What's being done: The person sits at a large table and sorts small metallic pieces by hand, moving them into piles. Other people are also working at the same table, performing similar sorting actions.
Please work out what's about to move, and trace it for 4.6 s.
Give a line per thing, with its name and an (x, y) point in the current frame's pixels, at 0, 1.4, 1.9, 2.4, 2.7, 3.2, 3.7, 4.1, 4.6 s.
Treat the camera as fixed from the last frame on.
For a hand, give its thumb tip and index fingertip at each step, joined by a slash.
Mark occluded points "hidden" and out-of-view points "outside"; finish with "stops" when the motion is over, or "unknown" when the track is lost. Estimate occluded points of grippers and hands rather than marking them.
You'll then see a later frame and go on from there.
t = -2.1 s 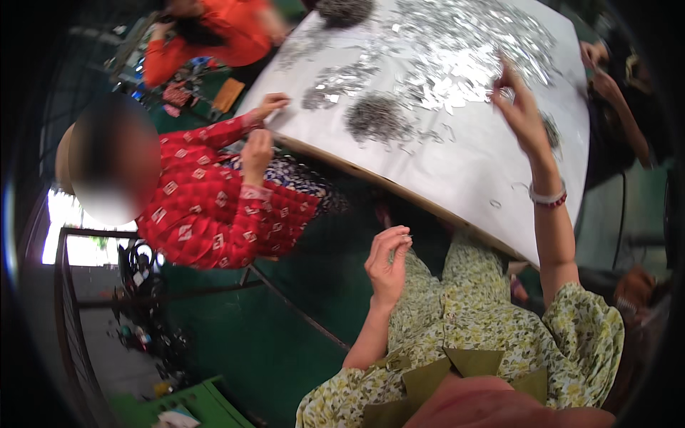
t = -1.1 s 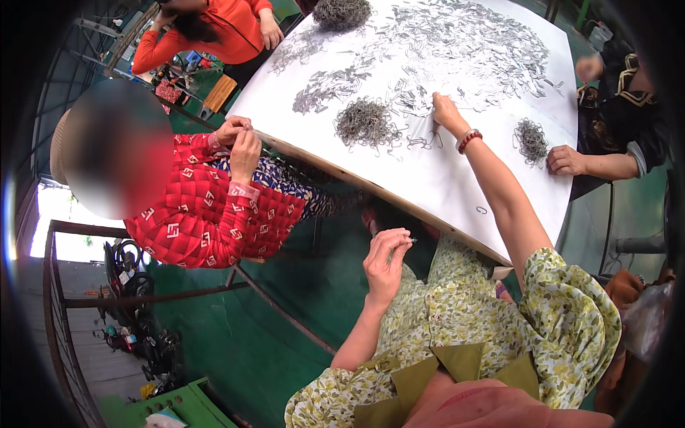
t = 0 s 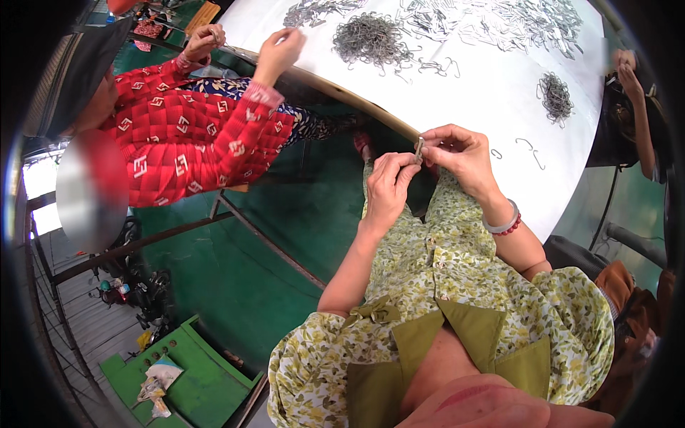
chain of metal strips and hooks: (418, 153) (413, 203) (414, 192) (423, 190) (433, 164) (445, 151) (427, 152) (413, 158) (417, 142)
small wire hook: hidden hidden hidden (413, 83) (434, 115) (444, 143) hidden hidden hidden
left hand: (419, 169)/(411, 158) (454, 124)/(457, 121) (390, 78)/(391, 77) (407, 93)/(409, 90) (429, 126)/(426, 121) (439, 151)/(436, 145) (417, 153)/(418, 150) (405, 160)/(406, 157) (409, 146)/(405, 144)
right hand: (425, 151)/(422, 137) (416, 208)/(409, 199) (418, 204)/(416, 196) (440, 176)/(439, 167) (447, 156)/(446, 147) (449, 154)/(447, 143) (472, 51)/(468, 40) (479, 46)/(471, 38) (424, 132)/(412, 116)

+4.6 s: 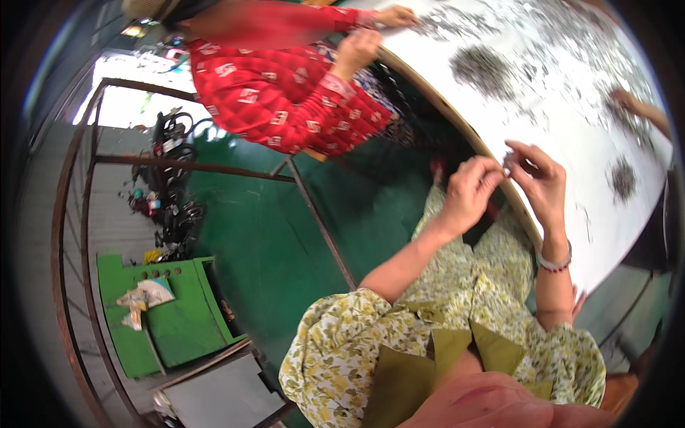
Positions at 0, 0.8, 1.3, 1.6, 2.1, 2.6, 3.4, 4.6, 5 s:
chain of metal strips and hooks: (505, 172) (496, 202) (491, 210) (514, 195) (507, 205) (490, 178) (509, 182) (503, 203) (486, 205)
left hand: (497, 174)/(494, 171) (502, 116)/(507, 114) (508, 136)/(506, 132) (517, 195)/(514, 190) (511, 186)/(513, 183) (486, 183)/(486, 180) (498, 188)/(497, 183) (515, 114)/(513, 110) (507, 127)/(507, 127)
right hand: (513, 166)/(509, 148) (511, 201)/(508, 187) (517, 189)/(516, 177) (525, 186)/(524, 174) (549, 165)/(553, 144) (566, 93)/(564, 91) (517, 181)/(517, 170) (508, 203)/(508, 195) (506, 190)/(506, 180)

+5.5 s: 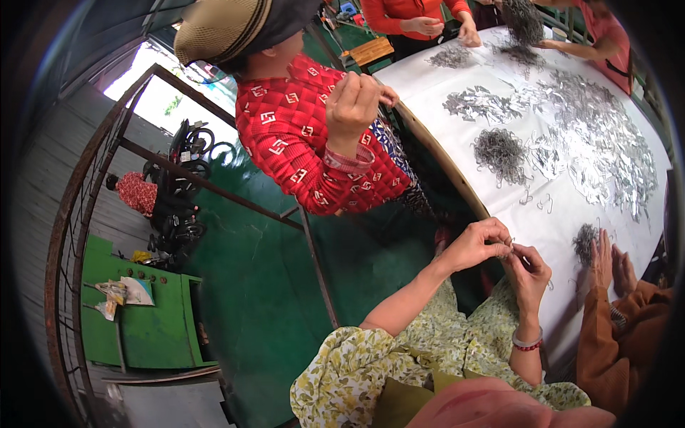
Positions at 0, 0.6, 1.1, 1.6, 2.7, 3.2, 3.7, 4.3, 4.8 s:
chain of metal strips and hooks: (505, 251) (486, 263) (492, 257) (493, 263) (504, 274) (501, 269) (502, 270) (509, 246) (500, 258)
left hand: (506, 248)/(507, 245) (489, 250)/(489, 248) (490, 256)/(491, 250) (499, 252)/(498, 249) (525, 197)/(520, 198) (523, 184)/(525, 184) (521, 190)/(523, 188) (506, 251)/(506, 249) (500, 245)/(502, 242)
right hand: (510, 253)/(512, 243) (567, 169)/(568, 168) (566, 175)/(563, 171) (515, 245)/(513, 229) (509, 278)/(511, 265) (505, 273)/(505, 262) (510, 263)/(510, 249) (513, 254)/(514, 243) (543, 219)/(545, 205)

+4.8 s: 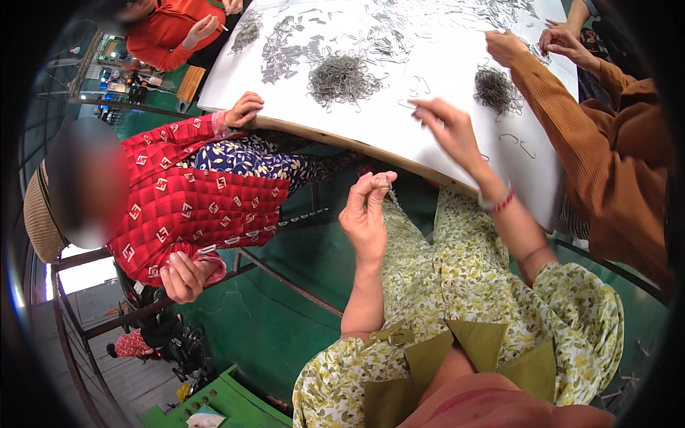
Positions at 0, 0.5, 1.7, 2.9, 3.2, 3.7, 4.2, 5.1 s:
chain of metal strips and hooks: (393, 197) (399, 189) (412, 197) (423, 216) (415, 186) (414, 159) (410, 140) hidden
left hand: (384, 185)/(382, 180) (389, 193)/(389, 188) (392, 185)/(391, 180) (406, 117)/(406, 115) (394, 122)/(396, 117) (404, 150)/(404, 143) (391, 151)/(389, 151) (414, 170)/(409, 170)
right hand: (419, 115)/(411, 100) (440, 41)/(436, 35) (419, 197)/(412, 188) (428, 214)/(421, 208) (424, 178)/(416, 170) (420, 142)/(413, 130) (421, 121)/(411, 109) unknown

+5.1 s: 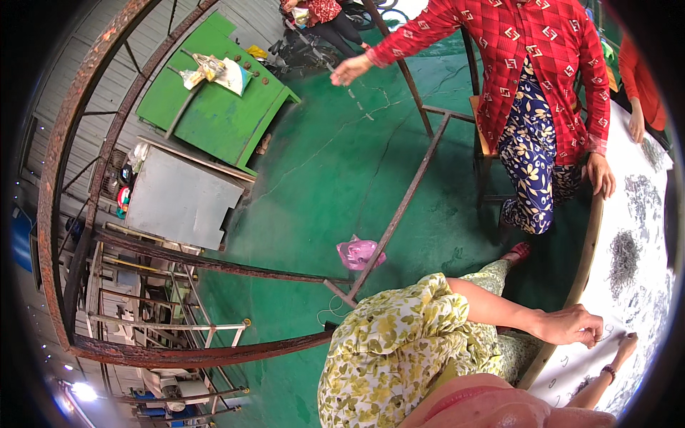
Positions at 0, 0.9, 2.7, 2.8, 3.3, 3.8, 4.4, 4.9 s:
chain of metal strips and hooks: hidden (602, 332) (604, 312) (607, 312) (603, 313) (588, 323) (579, 334) (595, 332)
flat metal strip: hidden hidden hidden hidden hidden (627, 339) (631, 318) (610, 331)
left hand: (591, 343)/(592, 338) (588, 340)/(587, 334) (631, 299)/(632, 299) (629, 302)/(629, 302) (621, 294)/(620, 294) (594, 318)/(596, 318) (591, 327)/(593, 324) (591, 327)/(593, 323)

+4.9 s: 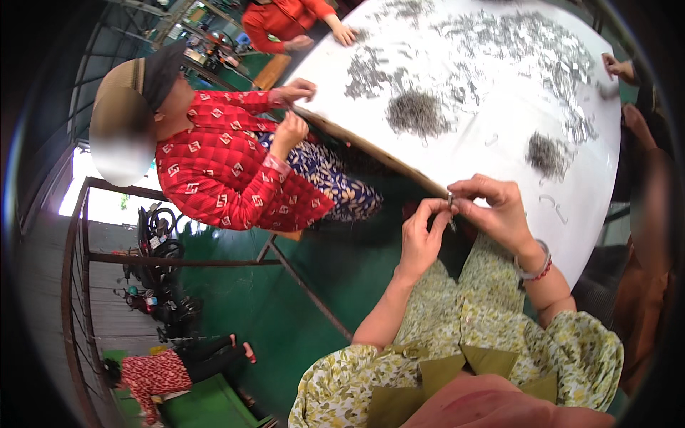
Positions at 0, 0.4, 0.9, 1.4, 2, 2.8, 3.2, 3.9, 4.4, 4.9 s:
chain of metal strips and hooks: (451, 212) (424, 250) (441, 256) (451, 224) (433, 218) (212, 349) (209, 393) (220, 374) (228, 372) (229, 397)
small wire hook: (491, 140) (491, 140) (491, 154) (415, 264) (357, 306) hidden hidden hidden hidden hidden
left hand: (449, 211)/(447, 206) (438, 192)/(442, 192) (481, 160)/(483, 154) (427, 224)/(427, 220) (397, 242)/(397, 237) (129, 393)/(125, 386) (120, 402)/(120, 401) (96, 393)/(100, 393) (109, 405)/(109, 410) (126, 414)/(129, 419)
right hand: (460, 199)/(453, 185) (451, 250)/(448, 239) (452, 262)/(448, 253) (449, 245)/(446, 234) (429, 240)/(421, 225) (415, 195)/(408, 194) (416, 187)/(409, 187) (427, 183)/(420, 184) stops

